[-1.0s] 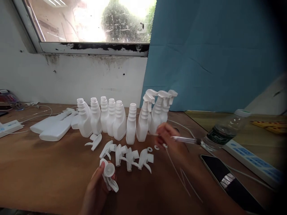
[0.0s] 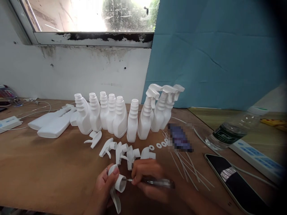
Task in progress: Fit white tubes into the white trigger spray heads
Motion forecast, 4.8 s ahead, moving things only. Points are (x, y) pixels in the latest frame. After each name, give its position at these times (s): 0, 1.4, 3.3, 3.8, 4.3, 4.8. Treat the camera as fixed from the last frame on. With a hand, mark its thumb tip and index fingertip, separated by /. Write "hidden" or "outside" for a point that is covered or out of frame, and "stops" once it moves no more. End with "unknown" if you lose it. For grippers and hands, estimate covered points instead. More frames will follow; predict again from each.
white trigger spray head: (117, 184) (112, 171) (85, 177) (92, 167) (88, 162) (89, 162)
clear-handled pick tool: hidden (149, 186) outside (161, 213) (159, 199) (173, 124)
left hand: (120, 166)/(117, 179) (110, 157)/(114, 166) (89, 183)/(91, 171) (94, 175)/(99, 160) (90, 170)/(91, 156) (91, 170)/(90, 156)

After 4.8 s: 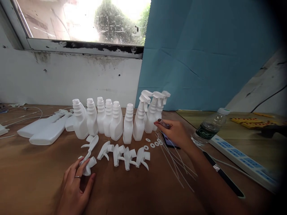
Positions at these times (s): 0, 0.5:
clear-handled pick tool: (163, 124) (151, 108)
right hand: (156, 124)/(158, 129) (139, 112)/(143, 108)

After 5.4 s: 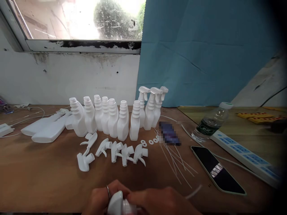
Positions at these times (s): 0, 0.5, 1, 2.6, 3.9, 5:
white trigger spray head: hidden hidden (94, 178) (106, 181) (97, 182) (110, 183)
clear-handled pick tool: hidden (199, 176) (178, 125) (121, 190) hidden hidden

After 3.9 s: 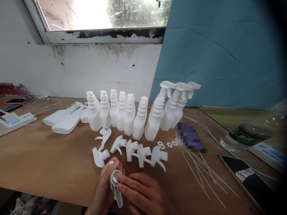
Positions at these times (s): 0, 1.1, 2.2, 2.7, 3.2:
white trigger spray head: (115, 182) (129, 186) (130, 181) stops
left hand: (117, 162)/(115, 168) (140, 192)/(135, 188) (136, 183)/(139, 182) (133, 183)/(137, 182) (132, 181)/(137, 180)

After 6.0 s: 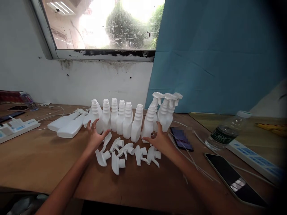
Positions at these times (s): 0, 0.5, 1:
white plastic bottle: (148, 124) (146, 120) (142, 116)
white plastic bottle: (96, 116) (100, 113) (100, 112)
white plastic bottle: (137, 124) (136, 123) (133, 119)
left hand: (109, 129)/(99, 120) (117, 130)/(104, 118) (117, 127)/(104, 116)
right hand: (144, 137)/(158, 122) (135, 136)/(153, 120) (131, 130)/(147, 118)

